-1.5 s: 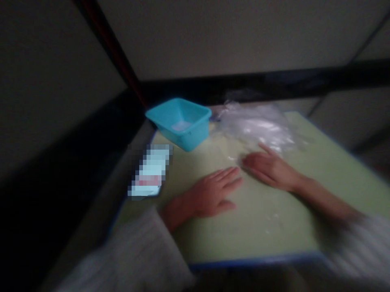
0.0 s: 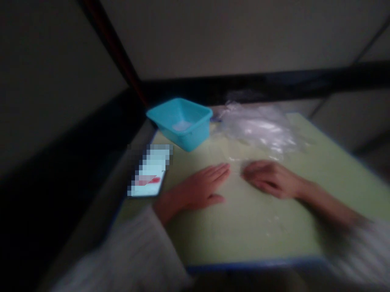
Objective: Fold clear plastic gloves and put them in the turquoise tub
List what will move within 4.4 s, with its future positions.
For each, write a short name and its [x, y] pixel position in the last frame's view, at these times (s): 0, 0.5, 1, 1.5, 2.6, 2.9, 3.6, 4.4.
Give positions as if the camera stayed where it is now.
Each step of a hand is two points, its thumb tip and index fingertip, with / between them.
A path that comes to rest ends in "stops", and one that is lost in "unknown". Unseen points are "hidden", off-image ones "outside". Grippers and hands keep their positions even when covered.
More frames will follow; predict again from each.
left hand: [225, 201]/[231, 174] [214, 163]/[228, 166] [215, 171]/[223, 165] [217, 172]/[224, 168] [216, 172]/[222, 163] [220, 174]/[226, 161] [218, 167]/[222, 153] [226, 176]/[238, 181]
right hand: [256, 185]/[248, 188] [261, 163]/[249, 167] [259, 159]/[250, 158] [256, 169]/[248, 170] [252, 258]/[220, 211] [253, 260]/[220, 213] [262, 260]/[224, 215] [262, 166]/[247, 178]

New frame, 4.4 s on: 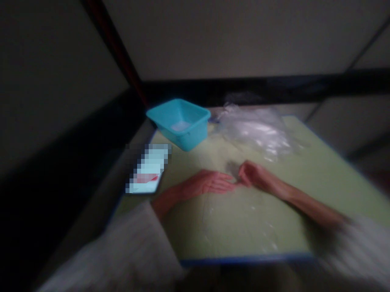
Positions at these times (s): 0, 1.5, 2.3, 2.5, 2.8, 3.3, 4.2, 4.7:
clear plastic glove: [235, 193] [234, 193] [238, 175] [235, 174] [235, 173] [232, 170] stops
left hand: [222, 175]/[234, 181] [219, 171]/[235, 179] [221, 190]/[236, 186] [223, 177]/[236, 183] [220, 167]/[233, 176] [219, 170]/[224, 160] [222, 170]/[221, 156] [211, 162]/[212, 152]
right hand: [256, 167]/[242, 178] [256, 238]/[258, 246] [253, 176]/[255, 176] [256, 162]/[255, 172] [262, 167]/[257, 166] [252, 168]/[253, 155] [250, 168]/[253, 155] [249, 168]/[249, 160]

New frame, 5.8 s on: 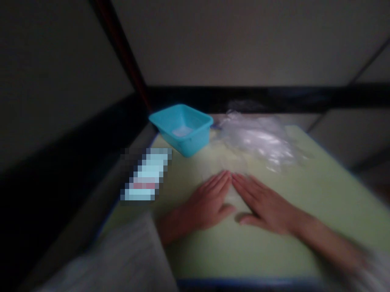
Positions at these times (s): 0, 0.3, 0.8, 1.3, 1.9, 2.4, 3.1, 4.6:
right hand: [239, 224]/[232, 181] [241, 222]/[231, 182] [251, 169]/[243, 160] [250, 168]/[243, 155] [252, 170]/[246, 156] [256, 177]/[255, 173] [253, 182]/[251, 172] [260, 171]/[256, 167]

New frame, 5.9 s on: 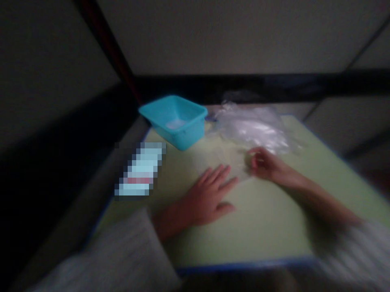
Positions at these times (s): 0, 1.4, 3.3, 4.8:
right hand: [251, 174]/[249, 156] [247, 175]/[239, 158] [251, 183]/[245, 184] [252, 165]/[250, 168]

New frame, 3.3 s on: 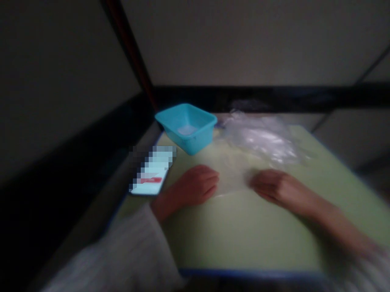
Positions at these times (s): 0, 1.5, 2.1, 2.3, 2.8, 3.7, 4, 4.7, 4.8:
clear plastic glove: [233, 175] [235, 171] [241, 185] [241, 201] [237, 195] [230, 198] stops
left hand: [217, 186]/[218, 184] [216, 182]/[218, 183] [221, 181]/[218, 191] [220, 180]/[216, 190] [216, 176]/[211, 179] [207, 168]/[203, 154] [203, 164]/[201, 154] [204, 165]/[205, 158] [205, 165]/[205, 159]
right hand: [258, 191]/[251, 191] [259, 173]/[256, 176] [262, 168]/[265, 173] [262, 170]/[264, 175] [253, 172]/[259, 177] [262, 211]/[273, 212] [257, 205]/[242, 169] [262, 219]/[241, 170] [261, 218]/[241, 169]

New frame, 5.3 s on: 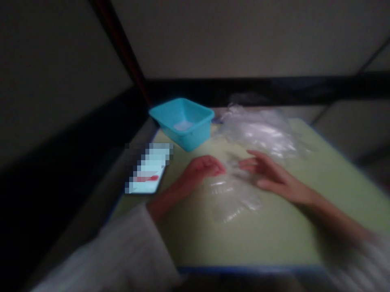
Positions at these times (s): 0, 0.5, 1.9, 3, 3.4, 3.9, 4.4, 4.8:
clear plastic glove: [234, 190] [235, 190] [232, 190] [231, 184] [231, 177] [229, 176] stops
left hand: [220, 168]/[222, 169] [225, 179]/[227, 181] [210, 177]/[208, 187] [210, 178]/[208, 187] [210, 177]/[208, 185] [210, 172]/[205, 175] [213, 174]/[206, 175] [204, 170]/[205, 174]
right hand: [257, 186]/[247, 153] [250, 177]/[240, 161] [266, 211]/[270, 216] [269, 206]/[263, 211] [263, 187]/[263, 190] [248, 166]/[251, 169] [244, 168]/[246, 162] [243, 171]/[244, 162]

